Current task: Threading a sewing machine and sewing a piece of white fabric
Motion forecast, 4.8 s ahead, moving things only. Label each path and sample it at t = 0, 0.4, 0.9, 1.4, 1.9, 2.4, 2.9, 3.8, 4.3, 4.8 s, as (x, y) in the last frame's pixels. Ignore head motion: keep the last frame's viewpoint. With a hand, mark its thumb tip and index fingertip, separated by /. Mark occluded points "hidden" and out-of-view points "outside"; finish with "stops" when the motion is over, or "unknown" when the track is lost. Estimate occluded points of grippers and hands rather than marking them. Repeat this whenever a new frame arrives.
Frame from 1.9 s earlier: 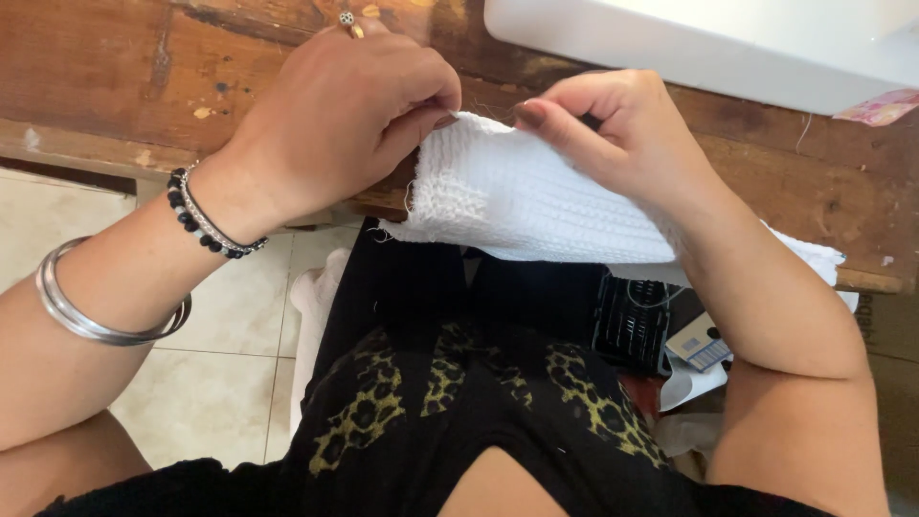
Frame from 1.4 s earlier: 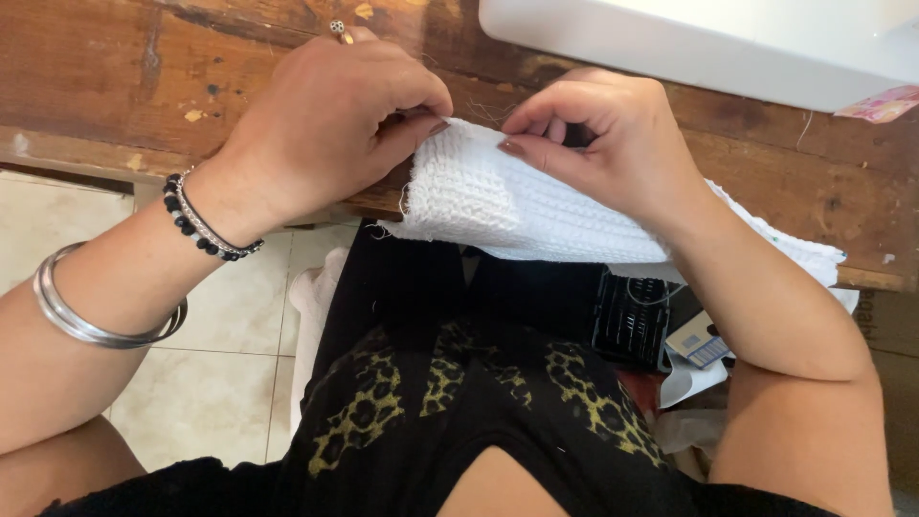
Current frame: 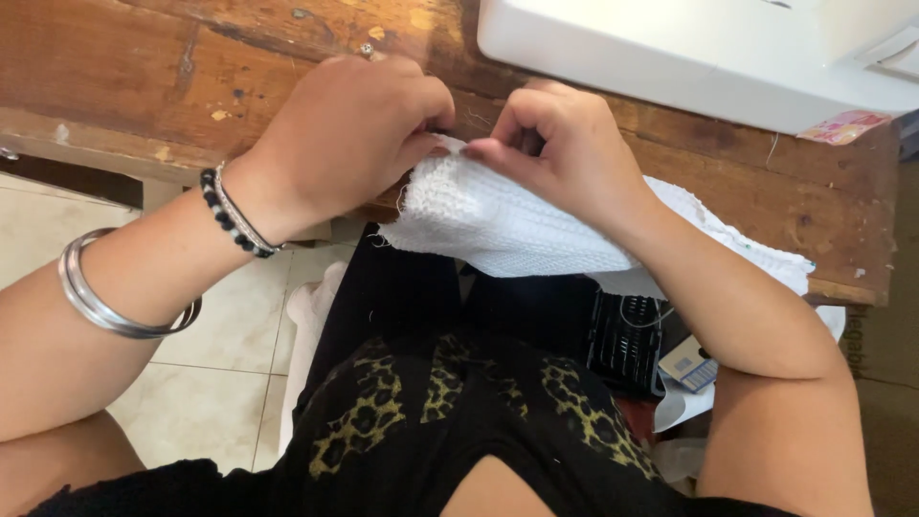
white waffle-textured fabric: (538, 230) (523, 237) (473, 268) (379, 110) (428, 93) (421, 90) (428, 103) (421, 117) (421, 120) (420, 102)
left hand: (444, 152)/(436, 137) (417, 141)/(423, 142) (385, 172)/(392, 158) outside outside outside outside outside outside outside
right hand: (471, 144)/(508, 154) (482, 152)/(491, 146) (461, 206)/(470, 203) outside outside (568, 46)/outside (564, 67)/outside outside outside outside

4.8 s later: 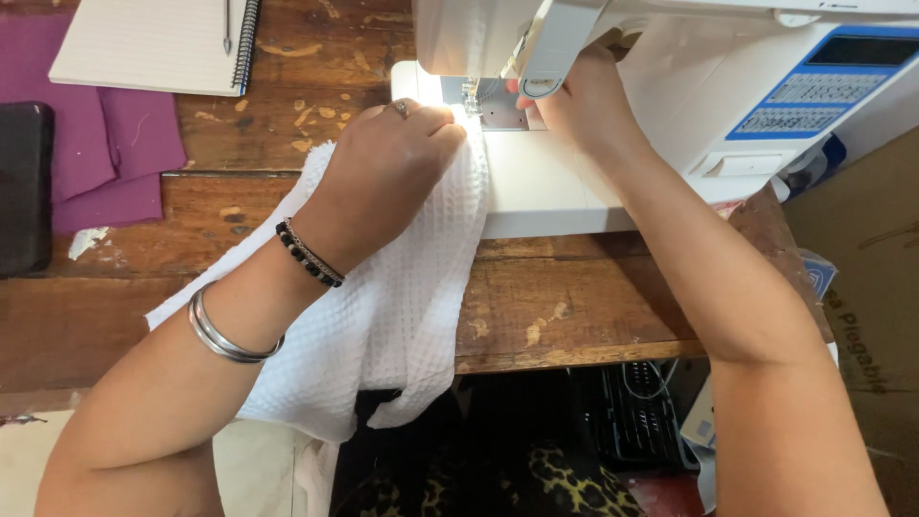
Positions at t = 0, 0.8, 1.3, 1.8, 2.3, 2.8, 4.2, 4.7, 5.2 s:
left hand: (400, 151)/(422, 165) (452, 149)/(447, 162) (455, 152)/(451, 160) (453, 152)/(451, 156) (439, 147)/(436, 163) (437, 161)/(445, 177) (443, 150)/(454, 168) (469, 170)/(450, 174) (457, 171)/(416, 158)
right hand: (553, 95)/(525, 105) (492, 217)/(526, 255) (494, 218)/(508, 245) (484, 165)/(507, 177) (482, 182)/(487, 183) (483, 205)/(488, 199) (492, 190)/(506, 193) (496, 203)/(498, 206) (486, 203)/(501, 226)

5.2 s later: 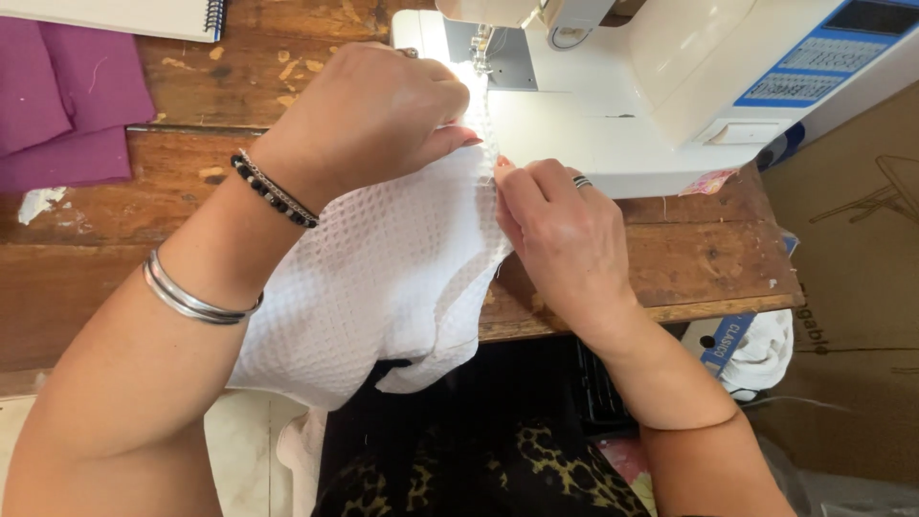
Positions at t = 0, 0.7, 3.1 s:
left hand: (469, 138)/(426, 122) (452, 110)/(477, 98) (433, 135)/(500, 152)
right hand: (505, 171)/(522, 195) (499, 179)/(505, 179) unknown

